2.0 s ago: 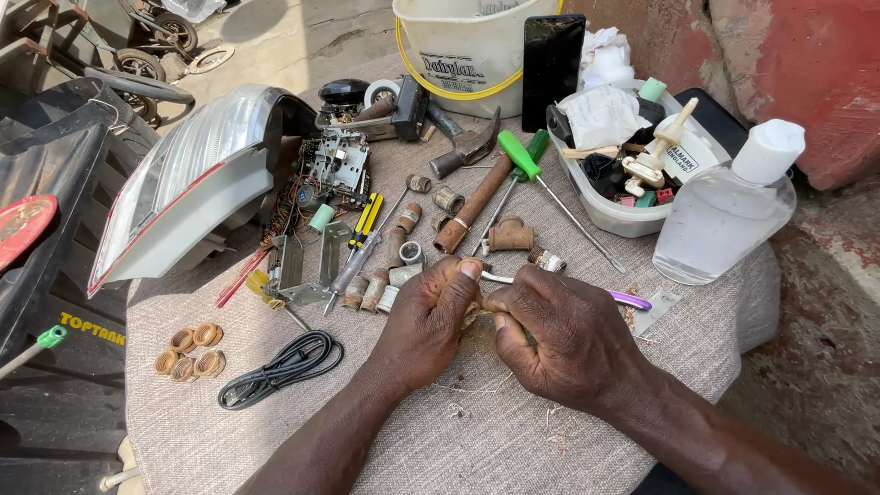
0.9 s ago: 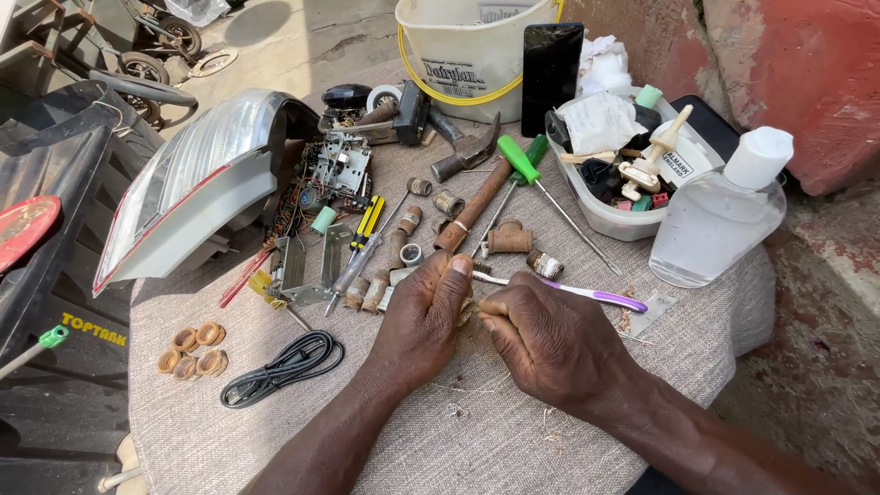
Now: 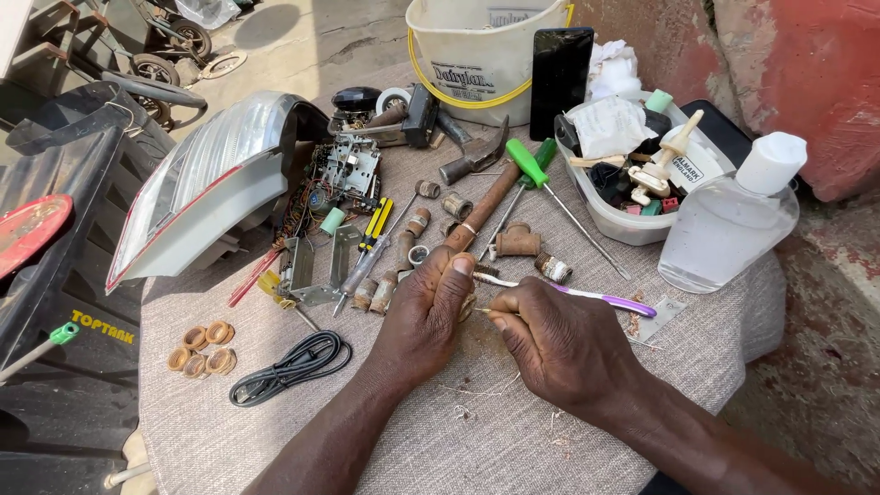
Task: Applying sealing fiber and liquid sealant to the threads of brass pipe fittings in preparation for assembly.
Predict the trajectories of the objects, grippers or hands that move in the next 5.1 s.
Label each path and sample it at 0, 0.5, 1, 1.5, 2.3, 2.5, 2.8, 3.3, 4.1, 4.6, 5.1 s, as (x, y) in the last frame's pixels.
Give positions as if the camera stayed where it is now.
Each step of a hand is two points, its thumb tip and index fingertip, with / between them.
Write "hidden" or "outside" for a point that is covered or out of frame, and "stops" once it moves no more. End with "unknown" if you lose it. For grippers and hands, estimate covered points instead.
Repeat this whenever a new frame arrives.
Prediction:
small threaded brass pipe fitting: (467, 305) (440, 298) (460, 308) (462, 305) (459, 298) (464, 299) (462, 310) (467, 321) (475, 324) (465, 314) (462, 313)
left hand: (465, 261)/(462, 296) (437, 245)/(453, 295) (457, 253)/(479, 299) (455, 251)/(482, 300) (462, 260)/(467, 291) (463, 258)/(469, 295) (471, 260)/(462, 309) (480, 270)/(463, 312) (482, 272)/(469, 316) (465, 262)/(474, 302) (459, 267)/(474, 300)
right hand: (497, 318)/(500, 307) (485, 336)/(486, 318) (493, 317)/(486, 295) (495, 314)/(488, 295) (499, 313)/(486, 286) (494, 314)/(486, 288) (491, 320)/(482, 300) (489, 333)/(483, 325) (497, 334)/(496, 323) (494, 326)/(490, 317) (494, 322)/(492, 319)

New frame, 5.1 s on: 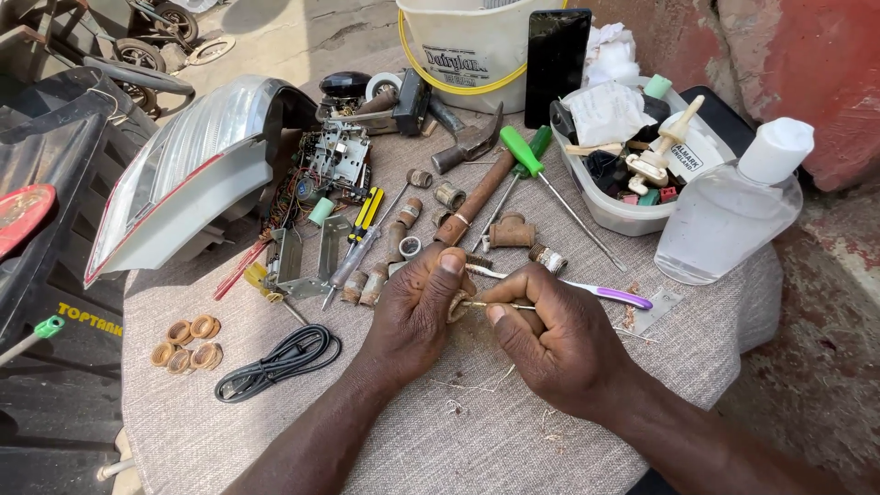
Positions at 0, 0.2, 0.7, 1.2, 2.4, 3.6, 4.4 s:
small threaded brass pipe fitting: (458, 305) (457, 304) (463, 304) hidden (475, 285) hidden (466, 308)
thin brass pick rod: (498, 305) (478, 305) (501, 304) hidden (530, 296) hidden (539, 256)
left hand: (455, 258)/(471, 292) (452, 253)/(468, 290) (462, 252)/(469, 294) (474, 262)/(465, 304) (481, 274)/(488, 276) (470, 270)/(463, 293) (495, 316)/(480, 304)
right hand: (492, 315)/(489, 311) (490, 320)/(487, 305) (496, 313)/(495, 301) (483, 326)/(488, 316) (506, 296)/(493, 291) (484, 317)/(483, 318) (551, 250)/(534, 252)

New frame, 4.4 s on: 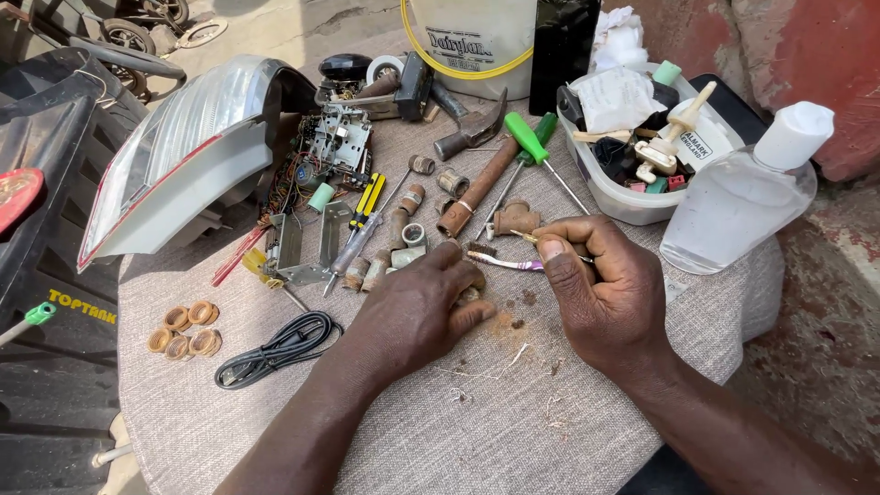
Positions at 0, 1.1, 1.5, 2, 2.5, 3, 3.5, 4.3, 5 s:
small threaded brass pipe fitting: (467, 296) (465, 276) (473, 289) (469, 298) (468, 304) (469, 303) (475, 297) (481, 288) (487, 279)
thin brass pick rod: (543, 243) (514, 269) (507, 276) (486, 294) hidden hidden hidden hidden (509, 273)
left hand: (498, 303)/(482, 292) (458, 242)/(473, 275) (474, 247)/(474, 294) (478, 250)/(470, 302) (482, 254)/(472, 301) (483, 257)/(474, 301) (486, 253)/(485, 293) (490, 260)/(503, 278) (483, 260)/(505, 263)
right hand: (556, 237)/(538, 239) (530, 262)/(501, 261) (517, 268)/(497, 271) (496, 285)/(481, 286) (487, 306)/(473, 311) (483, 297)/(472, 301) (495, 293)/(484, 292) (496, 283)/(484, 284) (524, 263)/(503, 271)

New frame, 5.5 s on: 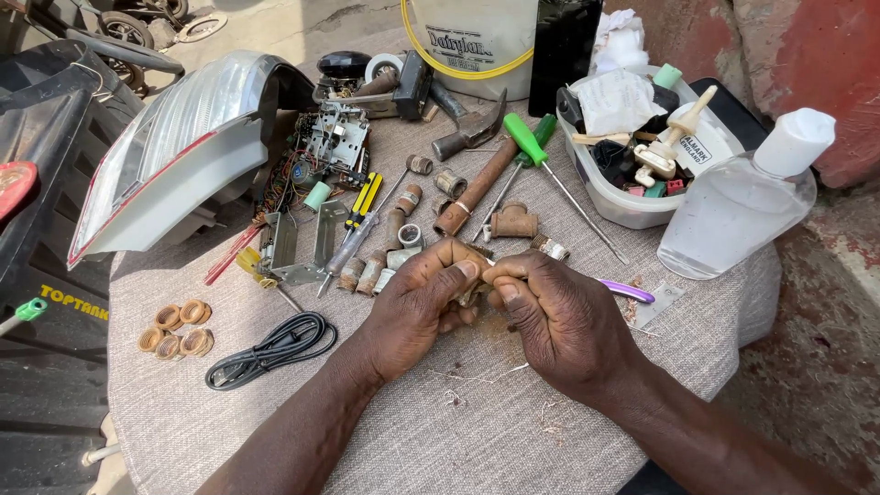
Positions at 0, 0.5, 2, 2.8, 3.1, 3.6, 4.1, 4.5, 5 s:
small threaded brass pipe fitting: (469, 292) (450, 312) (459, 319) (452, 315) (457, 316) (446, 314) (452, 313) stops
thin brass pick rod: (492, 286) (485, 301) (479, 315) (481, 313) (479, 314) (483, 308) (478, 312) (474, 316) (486, 303)
left hand: (470, 267)/(490, 276) (441, 232)/(468, 261) (441, 235)/(466, 266) (433, 233)/(457, 262) (436, 237)/(459, 265) (425, 231)/(453, 257) (430, 233)/(460, 260) stops
right hand: (511, 274)/(490, 279) (498, 300)/(479, 291) (487, 311)/(471, 314) (485, 312)/(470, 308) (485, 305)/(467, 312) (499, 304)/(480, 297) (481, 332)/(469, 312) (484, 312)/(468, 317) (467, 334)/(465, 316)

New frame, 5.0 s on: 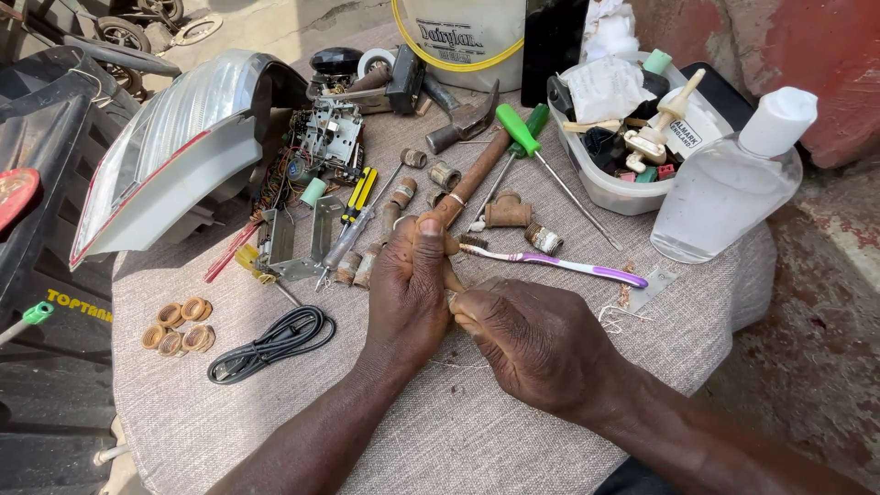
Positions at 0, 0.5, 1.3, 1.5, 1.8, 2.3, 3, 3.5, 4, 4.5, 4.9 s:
thin brass pick rod: (483, 291) (494, 279) (481, 300) (475, 307) (471, 303) (468, 302) (465, 303) (473, 296) (481, 290) (488, 283) (468, 306)
left hand: (429, 219)/(456, 252) (430, 222)/(455, 244) (431, 221)/(457, 289) (438, 221)/(457, 284) (438, 220)/(461, 284) (434, 214)/(460, 288) (437, 214)/(465, 285) (428, 219)/(464, 285) (419, 215)/(461, 275) (418, 228)/(459, 272) (444, 228)/(457, 299)
right hand: (464, 322)/(461, 304) (515, 264)/(489, 274) (490, 290)/(474, 291) (483, 305)/(466, 297) (481, 302)/(468, 291) (487, 304)/(475, 288) (477, 311)/(469, 293) (470, 316)/(461, 298) (470, 312)/(461, 291) (500, 273)/(472, 284) (475, 303)/(458, 299)

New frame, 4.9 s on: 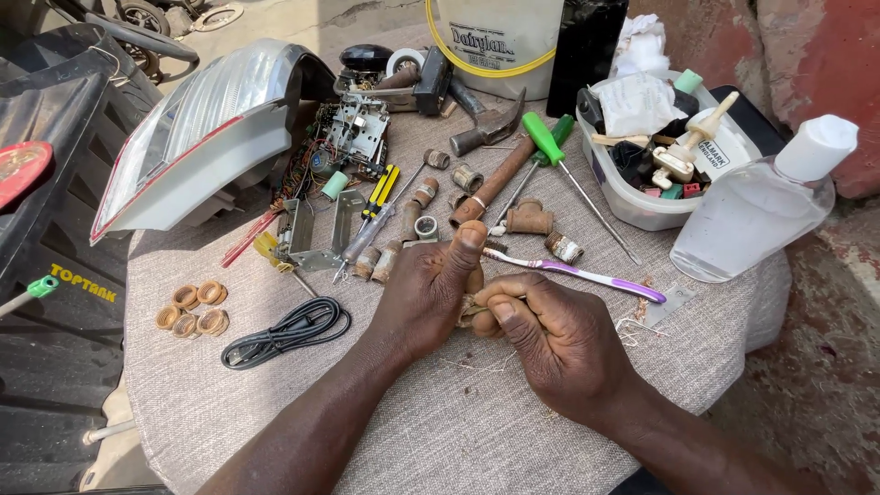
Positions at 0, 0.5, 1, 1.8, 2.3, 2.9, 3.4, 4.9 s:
left hand: (473, 228)/(476, 300) (484, 232)/(465, 304) (485, 235)/(488, 291) (478, 238)/(490, 287) (459, 252)/(485, 291) (477, 291)/(474, 314) (475, 262)/(468, 288) (482, 268)/(467, 315)
right hand: (499, 305)/(481, 299) (496, 323)/(477, 308) (494, 321)/(483, 301) (495, 324)/(483, 303) (529, 284)/(498, 289) (525, 286)/(495, 300) (502, 296)/(487, 305) (503, 324)/(491, 307)

